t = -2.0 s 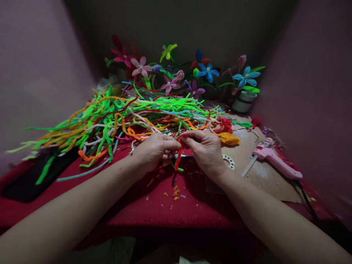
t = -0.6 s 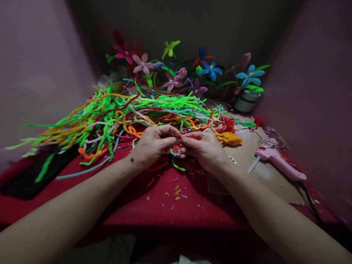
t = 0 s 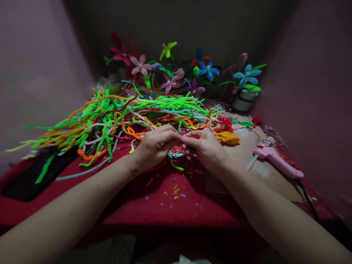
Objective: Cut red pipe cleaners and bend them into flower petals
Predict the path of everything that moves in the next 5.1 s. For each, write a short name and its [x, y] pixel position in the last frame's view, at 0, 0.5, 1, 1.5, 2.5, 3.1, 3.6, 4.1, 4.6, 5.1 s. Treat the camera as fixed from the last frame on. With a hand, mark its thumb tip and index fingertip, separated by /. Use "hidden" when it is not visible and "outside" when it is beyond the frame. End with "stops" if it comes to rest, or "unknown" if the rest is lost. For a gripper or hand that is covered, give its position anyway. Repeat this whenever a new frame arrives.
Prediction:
red pipe cleaner petal: [190, 136] [182, 138] [184, 136] [178, 137] [183, 136] [188, 133] [208, 106] [225, 124] hidden hidden
left hand: [180, 141]/[183, 142] [178, 143]/[176, 148] [175, 132]/[173, 133] [180, 137]/[177, 155] [184, 146]/[177, 152] [183, 148]/[180, 154] [203, 118]/[198, 119] [216, 125]/[212, 129] [157, 121]/[159, 124] [132, 116]/[136, 116]
right hand: [179, 138]/[183, 144] [181, 141]/[183, 148] [181, 136]/[185, 141] [183, 140]/[178, 144] [184, 126]/[180, 132] [179, 135]/[178, 124] [175, 148]/[186, 163] [165, 169]/[180, 173] [166, 168]/[180, 175] [166, 169]/[177, 177]

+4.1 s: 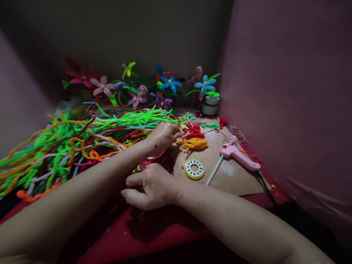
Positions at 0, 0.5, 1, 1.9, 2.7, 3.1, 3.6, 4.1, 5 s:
long red pipe cleaner: hidden hidden hidden hidden hidden [119, 137] [128, 139] [139, 111] [125, 138]
left hand: [182, 135]/[180, 139] [117, 143]/[122, 144] [90, 141]/[97, 139] [109, 136]/[112, 135] [133, 135]/[131, 138] [108, 134]/[112, 140] [121, 138]/[126, 139] [131, 137]/[138, 131] [126, 144]/[129, 134]
right hand: [122, 195]/[140, 195] [124, 193]/[140, 198] [125, 195]/[137, 201] [125, 193]/[137, 198] [126, 188]/[140, 193] [132, 172]/[139, 182] [124, 145]/[119, 140] [143, 100]/[133, 101] [139, 136]/[141, 132]

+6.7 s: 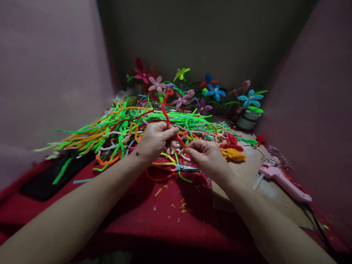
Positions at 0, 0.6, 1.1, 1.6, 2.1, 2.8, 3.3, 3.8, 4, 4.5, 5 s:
long red pipe cleaner: [172, 130] [181, 142] [182, 150] [182, 147] [180, 142] [189, 128] [194, 131] [191, 134] [190, 135] [189, 135] [190, 130]
red and yellow handled scissors: [173, 168] [173, 168] [173, 168] [173, 168] [173, 168] [172, 165] [170, 145] [172, 145] [171, 146] [171, 145] [167, 160]
left hand: [181, 130]/[179, 136] [187, 142]/[181, 140] [187, 148]/[178, 146] [187, 152]/[180, 151] [185, 147]/[183, 146] [163, 165]/[161, 167] [156, 151]/[158, 152] [157, 150]/[160, 151] [157, 153]/[161, 153] [157, 151]/[161, 152] [165, 154]/[167, 153]
right hand: [184, 152]/[187, 158] [185, 145]/[184, 147] [184, 150]/[184, 149] [186, 150]/[186, 153] [186, 152]/[184, 153] [196, 141]/[200, 141] [200, 140]/[204, 139] [196, 143]/[200, 143] [196, 143]/[199, 144] [196, 143]/[199, 142] [197, 139]/[201, 139]

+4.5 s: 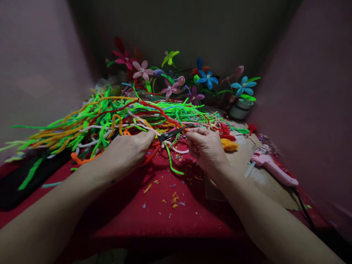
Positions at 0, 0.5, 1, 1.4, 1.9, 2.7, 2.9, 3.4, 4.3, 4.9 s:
long red pipe cleaner: [179, 126] [179, 120] [162, 136] [162, 142] [163, 138] [169, 164] [180, 172] [184, 168] [195, 166] [197, 160]
red and yellow handled scissors: [159, 139] [154, 155] [154, 158] [154, 158] [154, 158] [154, 158] [154, 158] hidden hidden hidden
left hand: [144, 146]/[148, 147] [153, 148]/[156, 147] [164, 128]/[163, 132] [167, 131]/[164, 139] [167, 129]/[163, 132] [162, 126]/[158, 131] [167, 129]/[165, 138] [169, 143]/[171, 144] unknown
right hand: [186, 135]/[190, 134] [187, 131]/[191, 130] [166, 150]/[164, 154] [162, 149]/[160, 154] [165, 142]/[163, 149] [163, 147]/[157, 152] [168, 142]/[163, 146] [170, 144]/[168, 155] [184, 137]/[185, 140] [191, 132]/[192, 136]

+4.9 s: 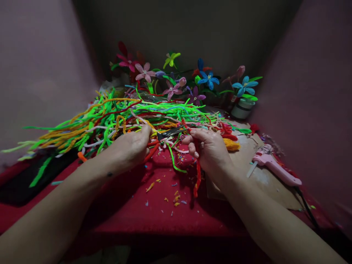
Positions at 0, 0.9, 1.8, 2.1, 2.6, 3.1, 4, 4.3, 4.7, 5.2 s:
long red pipe cleaner: [198, 159] [197, 162] [197, 162] [197, 161] [197, 160] [197, 160] [198, 162] [197, 163] [191, 171] [183, 178]
red and yellow handled scissors: hidden [161, 140] [164, 143] [163, 143] [160, 139] [163, 142] [164, 139] [148, 122] [148, 125] [138, 119]
right hand: [192, 132]/[193, 136] [188, 136]/[190, 142] [186, 140]/[189, 145] [186, 140]/[188, 144] [186, 136]/[187, 138] [185, 139]/[188, 142] [186, 133]/[190, 139] [188, 131]/[193, 137] [176, 141]/[177, 145] [167, 149]/[172, 151]

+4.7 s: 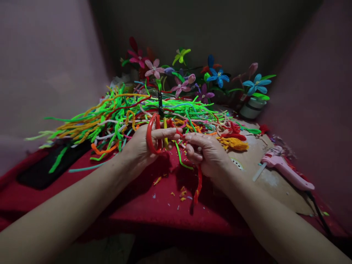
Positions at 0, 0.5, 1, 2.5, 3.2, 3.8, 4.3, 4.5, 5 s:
long red pipe cleaner: [199, 167] [191, 173] [202, 152] [204, 149] [196, 164] [196, 179] [197, 178] [198, 174] [205, 185]
red and yellow handled scissors: [159, 120] [152, 113] [163, 123] [171, 136] [151, 113] [157, 115] [135, 110] [147, 124] [166, 140]
left hand: [178, 132]/[172, 130] [176, 132]/[166, 128] [158, 138]/[156, 126] [159, 143]/[166, 142] [173, 130]/[168, 130] [178, 134]/[165, 131] [158, 122]/[147, 121] [162, 132]/[152, 127] [168, 145]/[163, 142]
right hand: [185, 137]/[186, 141] [176, 144]/[181, 146] [194, 132]/[194, 133] [195, 133]/[196, 134] [179, 144]/[180, 146] [175, 147]/[180, 155] [177, 148]/[182, 153] [179, 142]/[183, 147] [188, 136]/[186, 142]

